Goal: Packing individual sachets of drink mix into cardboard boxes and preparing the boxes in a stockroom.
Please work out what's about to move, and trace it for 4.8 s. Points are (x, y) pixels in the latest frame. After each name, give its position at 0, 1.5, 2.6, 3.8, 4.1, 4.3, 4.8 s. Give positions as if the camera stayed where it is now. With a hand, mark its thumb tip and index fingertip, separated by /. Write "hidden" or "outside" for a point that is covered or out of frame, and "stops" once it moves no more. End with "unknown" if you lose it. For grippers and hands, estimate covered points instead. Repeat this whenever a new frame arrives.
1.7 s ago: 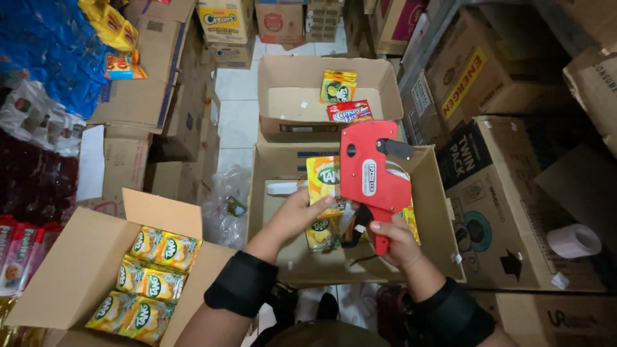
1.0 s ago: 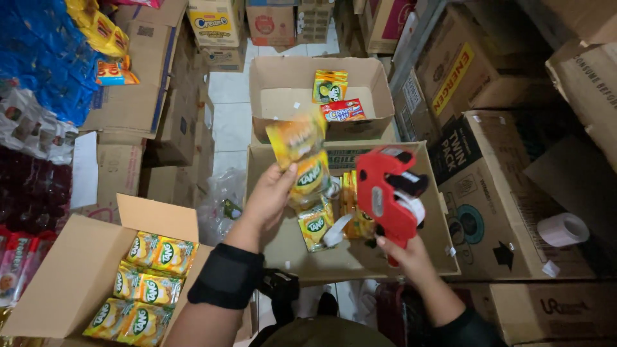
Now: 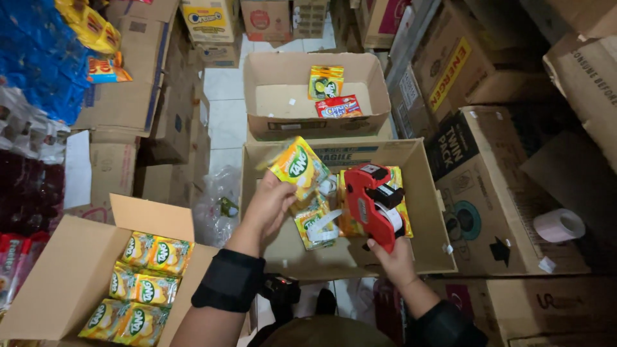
red price label gun: (374, 205) (360, 223) (358, 223) (361, 227) (360, 227) (359, 227) (355, 221)
strip of yellow Tang sachets: (304, 178) (305, 180) (312, 167) (301, 169) (302, 174) (310, 180) (323, 175)
left hand: (295, 187)/(294, 157) (296, 170)/(304, 161) (314, 179)/(308, 157) (314, 189)/(298, 154) (294, 171)/(303, 168) (300, 171)/(311, 166) (320, 176)/(330, 168)
right hand: (369, 242)/(373, 228) (361, 256)/(365, 237) (361, 258)/(368, 238) (362, 262)/(368, 243) (363, 260)/(367, 241) (361, 260)/(366, 242) (361, 257)/(367, 236)

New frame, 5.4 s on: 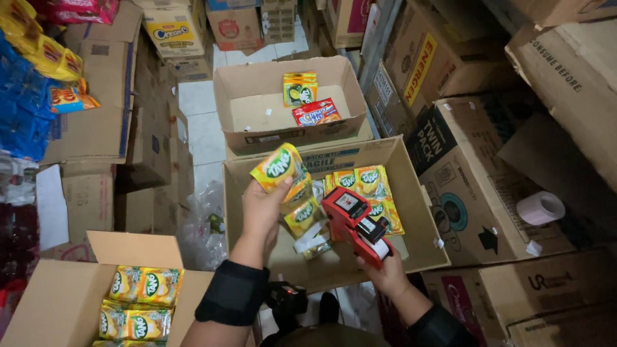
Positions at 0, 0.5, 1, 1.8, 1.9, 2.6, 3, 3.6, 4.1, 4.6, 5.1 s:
red price label gun: (357, 225) (355, 223) (355, 223) (358, 223) (359, 224) (350, 228) (398, 200) (372, 180) (408, 210) (382, 236) (375, 230)
strip of yellow Tang sachets: (287, 183) (273, 174) (276, 171) (296, 186) (304, 187) (311, 188) (303, 191) (308, 210) (295, 188) (313, 182) (320, 191)
left hand: (291, 179)/(284, 163) (286, 186)/(261, 155) (275, 169)/(267, 154) (284, 178)/(297, 171) (276, 169)/(300, 167) (283, 175)/(315, 174) (312, 200)/(309, 179) (324, 261)/(335, 234) (288, 200)/(292, 164) (312, 203)/(319, 179) (318, 205)/(322, 178)
right hand: (359, 259)/(362, 241) (358, 257)/(362, 241) (358, 256)/(360, 240) (360, 257)/(364, 240) (360, 258)/(363, 238) (357, 261)/(360, 240) (386, 251)/(383, 243) (370, 235)/(360, 200) (387, 256)/(386, 231) (385, 276)/(394, 249) (379, 269)/(390, 244)

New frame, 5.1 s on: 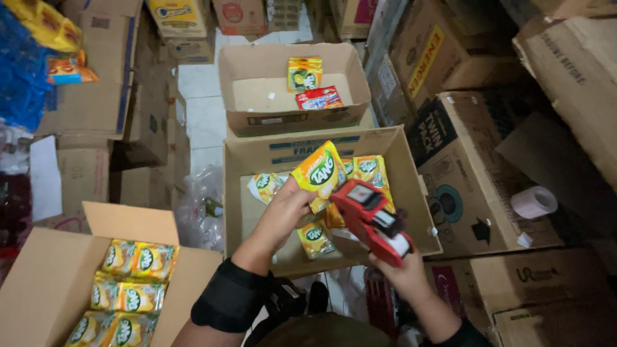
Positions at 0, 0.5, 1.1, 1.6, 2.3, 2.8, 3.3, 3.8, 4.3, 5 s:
red price label gun: (371, 220) (368, 194) (375, 170) (377, 209) (384, 231) (372, 204) (371, 183) (368, 198) (372, 207) (344, 214)
strip of yellow Tang sachets: (320, 176) (311, 197) (305, 205) (293, 184) (311, 185) (302, 195) (312, 203) (283, 187) (289, 173) (302, 173)
left hand: (318, 189)/(323, 164) (323, 216)/(331, 178) (298, 207)/(307, 196) (275, 176)/(288, 160) (295, 179)/(307, 164) (310, 201)/(304, 174) (322, 234)/(331, 207) (273, 178)/(278, 162) (263, 164)/(282, 151) (286, 174)/(298, 163)
right hand: (373, 258)/(384, 234) (366, 245)/(361, 232) (361, 220)/(359, 195) (375, 247)/(383, 223) (373, 260)/(378, 236) (373, 247)/(372, 223) (368, 232)/(360, 205) (373, 242)/(371, 223) (371, 253)/(374, 230) (351, 254)/(354, 232)

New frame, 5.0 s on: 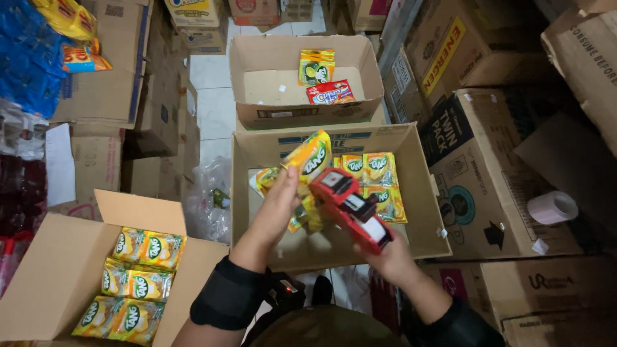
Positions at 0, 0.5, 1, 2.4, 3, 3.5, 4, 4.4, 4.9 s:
red price label gun: (351, 209) (371, 189) (396, 171) (387, 205) (386, 187) (368, 176) (396, 169) (380, 193) (377, 209)
strip of yellow Tang sachets: (308, 167) (309, 185) (317, 196) (300, 169) (314, 178) (306, 184) (320, 195) (287, 177) (295, 182)
left hand: (292, 168)/(305, 156) (327, 199)/(321, 166) (323, 246)/(330, 219) (290, 169)/(299, 149) (325, 193)/(314, 159) (321, 189)/(317, 163) (322, 214)/(323, 204) (282, 188)/(285, 163) (290, 202)/(294, 168)
right hand: (357, 250)/(360, 228) (367, 239)/(360, 219) (378, 225)/(369, 199) (380, 242)/(384, 225) (377, 231)/(378, 208) (366, 227)/(360, 199) (383, 219)/(373, 202) (379, 236)/(377, 221) (379, 251)/(381, 230)

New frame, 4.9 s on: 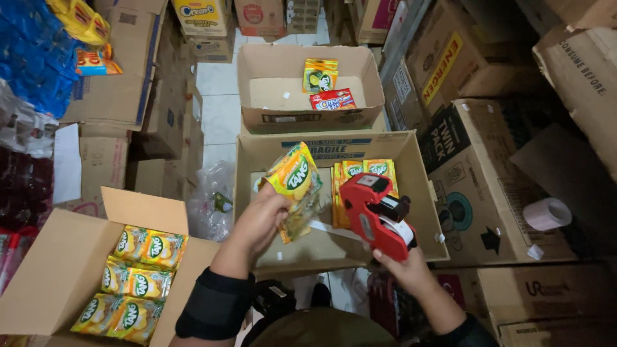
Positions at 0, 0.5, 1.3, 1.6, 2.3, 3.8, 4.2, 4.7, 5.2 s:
red price label gun: (376, 214) (349, 222) (352, 181) (371, 169) (373, 196) (372, 179) (367, 172) (361, 180) (352, 186)
strip of yellow Tang sachets: (296, 183) (298, 183) (297, 189) (309, 185) (276, 177) (297, 190) (307, 191) (297, 179) (284, 184)
left hand: (290, 201)/(296, 170) (295, 209)/(304, 170) (318, 208)/(315, 172) (307, 198)/(316, 195) (265, 174)/(272, 165) (312, 195)/(298, 160) (316, 199)/(321, 181) (313, 206)/(315, 188) (290, 193)/(288, 174)
right hand: (377, 255)/(380, 235) (355, 259)/(360, 239) (349, 229)/(345, 207) (356, 217)/(354, 200) (372, 234)/(371, 221) (369, 227)/(363, 211) (358, 218)/(351, 189) (363, 225)/(352, 200) (355, 229)/(353, 214)

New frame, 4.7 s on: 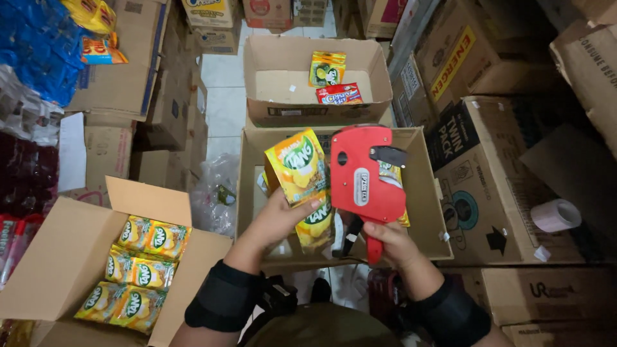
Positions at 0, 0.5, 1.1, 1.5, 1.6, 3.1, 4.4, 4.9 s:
red price label gun: (367, 177) (358, 183) (370, 208) (353, 220) (362, 216) (364, 187) stops
strip of yellow Tang sachets: (302, 175) (289, 179) (295, 179) (303, 178) (303, 178) (238, 194) (238, 164) (161, 206)
left hand: (318, 203)/(320, 184) (295, 189)/(293, 170) (294, 183)/(299, 178) (308, 183)/(313, 174) (304, 183)/(310, 176) (226, 195)/(224, 184) (257, 205)/(253, 174) (134, 213)/(79, 215)
right hand: (368, 223)/(358, 198) (359, 226)/(358, 211) (374, 248)/(373, 232) (359, 260)/(363, 233) (367, 256)/(374, 225) (287, 175)/(272, 148) (268, 142)/(246, 156) (301, 206)/(288, 202)

